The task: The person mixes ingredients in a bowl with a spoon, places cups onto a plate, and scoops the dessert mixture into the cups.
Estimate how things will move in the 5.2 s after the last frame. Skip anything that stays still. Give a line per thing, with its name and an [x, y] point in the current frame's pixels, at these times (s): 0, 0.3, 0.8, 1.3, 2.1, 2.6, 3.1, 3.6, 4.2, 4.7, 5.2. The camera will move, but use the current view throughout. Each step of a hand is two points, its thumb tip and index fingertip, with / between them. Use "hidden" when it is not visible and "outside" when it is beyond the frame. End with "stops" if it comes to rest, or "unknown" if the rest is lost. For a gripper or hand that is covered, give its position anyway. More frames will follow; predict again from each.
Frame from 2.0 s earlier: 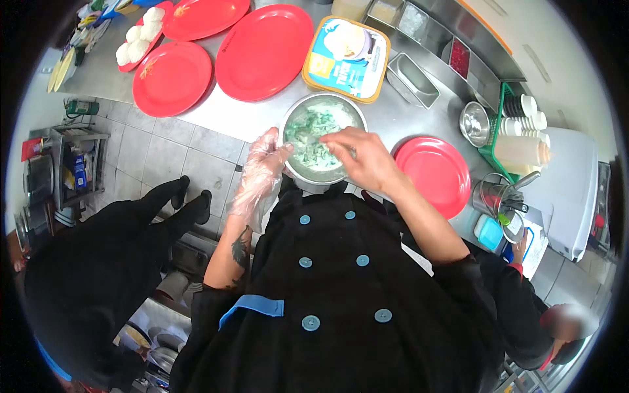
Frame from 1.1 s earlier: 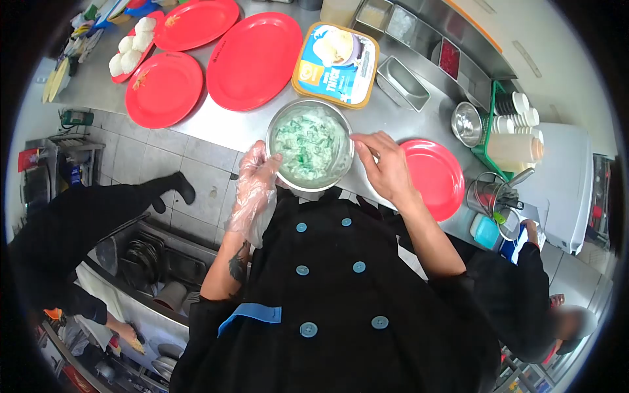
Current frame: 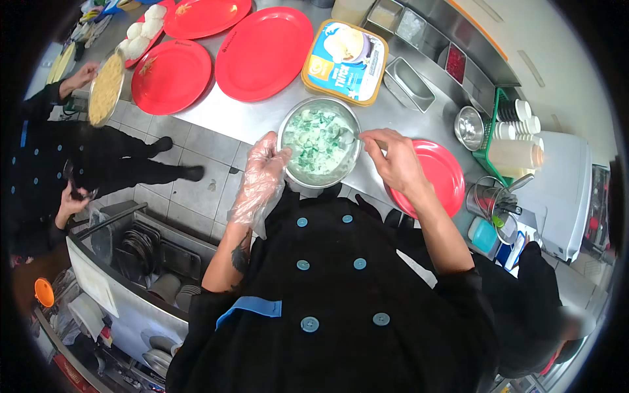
metal spoon: [353, 136] [346, 124] [338, 146] [334, 162] [326, 160] [334, 116] [333, 127] [312, 143] [334, 123] [331, 135] [312, 153]
left hand: [287, 150]/[280, 156] [287, 147]/[286, 145] [288, 146]/[289, 144] [289, 149]/[288, 154] [281, 149]/[278, 154] [271, 141]/[268, 149] [278, 136]/[267, 149] [278, 136]/[270, 149] [284, 144]/[275, 151] [287, 147]/[285, 147] [286, 148]/[277, 151]
right hand: [369, 143]/[363, 137] [367, 137]/[360, 129] [354, 162]/[350, 153] [345, 171]/[342, 165] [346, 159]/[341, 156] [338, 127]/[333, 126] [348, 132]/[344, 131] [333, 136]/[327, 132] [345, 134]/[340, 130] [347, 144]/[341, 138] [334, 160]/[326, 154]

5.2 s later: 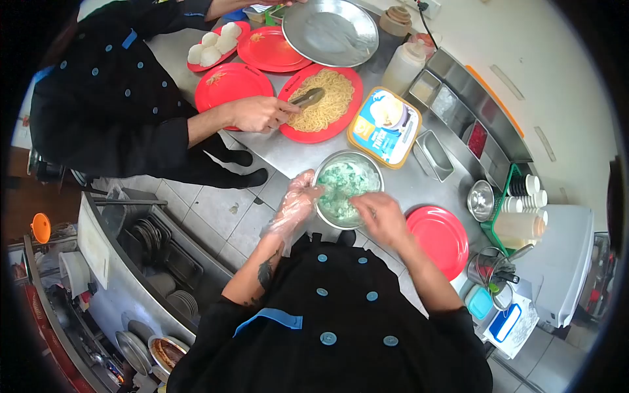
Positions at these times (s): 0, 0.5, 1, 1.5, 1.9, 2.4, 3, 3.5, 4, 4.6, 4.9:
steel mixing bowl of green and white dessert: [348, 189] [342, 186] [340, 191] [339, 187] [341, 193] [339, 189] [342, 190] [340, 190] [338, 185] [334, 181] [335, 181]
metal spoon: [344, 197] [351, 195] [344, 186] [352, 178] [347, 180] [360, 188] [357, 196] [353, 190] [342, 185] [358, 191] [365, 188]
left hand: [322, 188]/[314, 189] [315, 180]/[307, 175] [313, 178]/[308, 176] [309, 182]/[307, 188] [315, 186]/[310, 192] [314, 181]/[310, 183] [318, 187]/[311, 187] [316, 182]/[308, 184] [310, 177]/[300, 167] [308, 176]/[307, 176] [308, 179]/[307, 172]
right hand: [360, 206]/[355, 200] [363, 205]/[359, 198] [357, 198]/[354, 190] [364, 186]/[360, 182] [361, 190]/[355, 184] [369, 198]/[364, 192] [368, 187]/[363, 188] [366, 182]/[361, 182] [357, 186]/[353, 181] [364, 196]/[363, 191] [372, 191]/[369, 187]

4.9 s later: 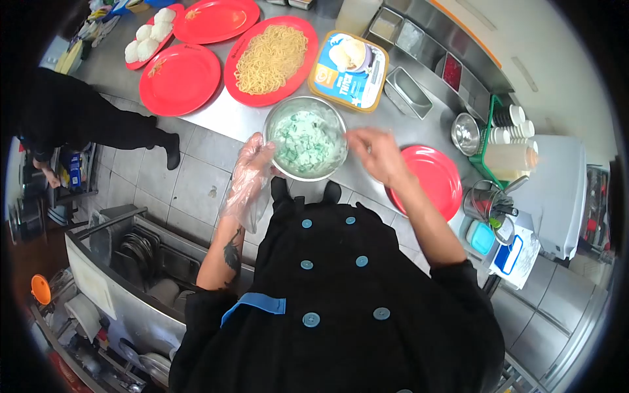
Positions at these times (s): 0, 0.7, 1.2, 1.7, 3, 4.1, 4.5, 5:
steel mixing bowl of green and white dessert: [305, 139] [311, 138] [312, 139] [321, 142] [310, 136] [318, 141] [313, 140] [320, 141]
metal spoon: [340, 140] [323, 142] [320, 136] hidden [322, 158] [340, 120] [337, 118] [331, 141]
left hand: [275, 143]/[272, 136] [282, 143]/[282, 139] [279, 137]/[274, 145] [289, 144]/[292, 130] [277, 141]/[276, 151] [293, 141]/[295, 140] [284, 137]/[285, 131] [291, 135]/[294, 131]
right hand: [348, 141]/[344, 137] [349, 139]/[352, 137] [349, 137]/[347, 134] [339, 133]/[329, 119] [344, 160]/[348, 159] [354, 120]/[361, 120] [344, 125]/[351, 123] [347, 136]/[354, 134]

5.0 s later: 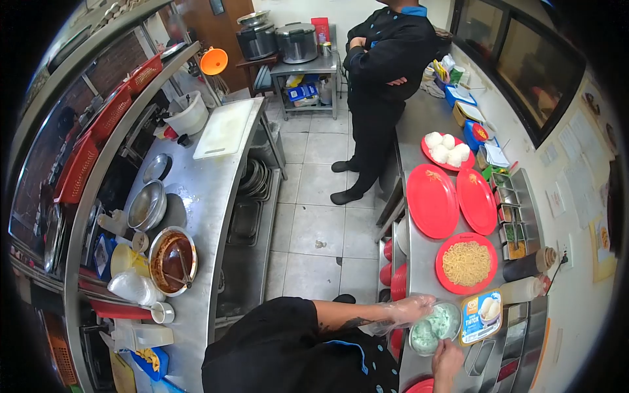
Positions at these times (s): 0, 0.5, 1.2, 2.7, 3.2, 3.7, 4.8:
metal spoon: [435, 335] [431, 338] [438, 345] [460, 337] [443, 347] [444, 355] [439, 348]
right hand: [444, 342]/[446, 345] [441, 345]/[441, 349] [444, 354]/[445, 358] [457, 350]/[459, 349] [445, 357]/[446, 361] [450, 364]/[450, 367] [440, 356]/[437, 359]

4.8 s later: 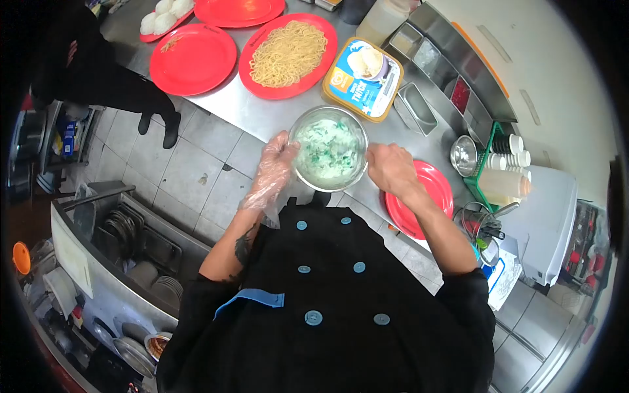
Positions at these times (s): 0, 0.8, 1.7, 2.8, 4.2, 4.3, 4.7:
steel mixing bowl of green and white dessert: [328, 148] [332, 144] [335, 147] [339, 140] [342, 144] stops
metal spoon: [358, 152] [333, 169] [366, 159] hidden [359, 147] [344, 144] [348, 163]
left hand: [298, 143]/[291, 152] [300, 137]/[291, 148] [300, 143]/[303, 136] [307, 127]/[306, 135] [308, 128]/[312, 136] [307, 127]/[312, 134] [312, 126]/[314, 131]
right hand: [369, 158]/[371, 161] [360, 178]/[363, 182] [390, 155]/[395, 158] [383, 136]/[392, 136] [384, 156]/[384, 157] [374, 158]/[375, 159] [376, 179]/[378, 182]

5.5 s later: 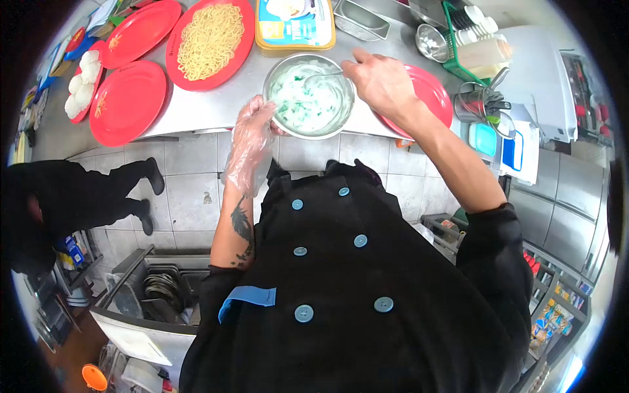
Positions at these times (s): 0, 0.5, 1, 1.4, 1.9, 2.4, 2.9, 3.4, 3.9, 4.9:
steel mixing bowl of green and white dessert: [310, 96] [342, 90] [348, 82] stops
metal spoon: [322, 77] [362, 103] [367, 111] [375, 79] [375, 79] [375, 79] hidden hidden hidden hidden
metal spoon: hidden hidden hidden hidden hidden [497, 103] [497, 103] [497, 101] [498, 98] [519, 126]
left hand: [274, 103]/[271, 113] [322, 115]/[319, 109] [330, 118]/[324, 111] [299, 102]/[307, 106] [276, 102]/[281, 111] [276, 98]/[280, 104] [313, 112]/[312, 119] [318, 113]/[316, 118] [281, 100]/[284, 107] [284, 83]/[284, 86]
right hand: [355, 83]/[351, 79] [407, 129]/[400, 116] [405, 139]/[401, 124] [512, 139]/[511, 131] [502, 118]/[501, 117] [522, 115]/[517, 111] [527, 113]/[524, 108] [507, 101]/[507, 95] [496, 113]/[494, 113] [529, 145]/[530, 140]

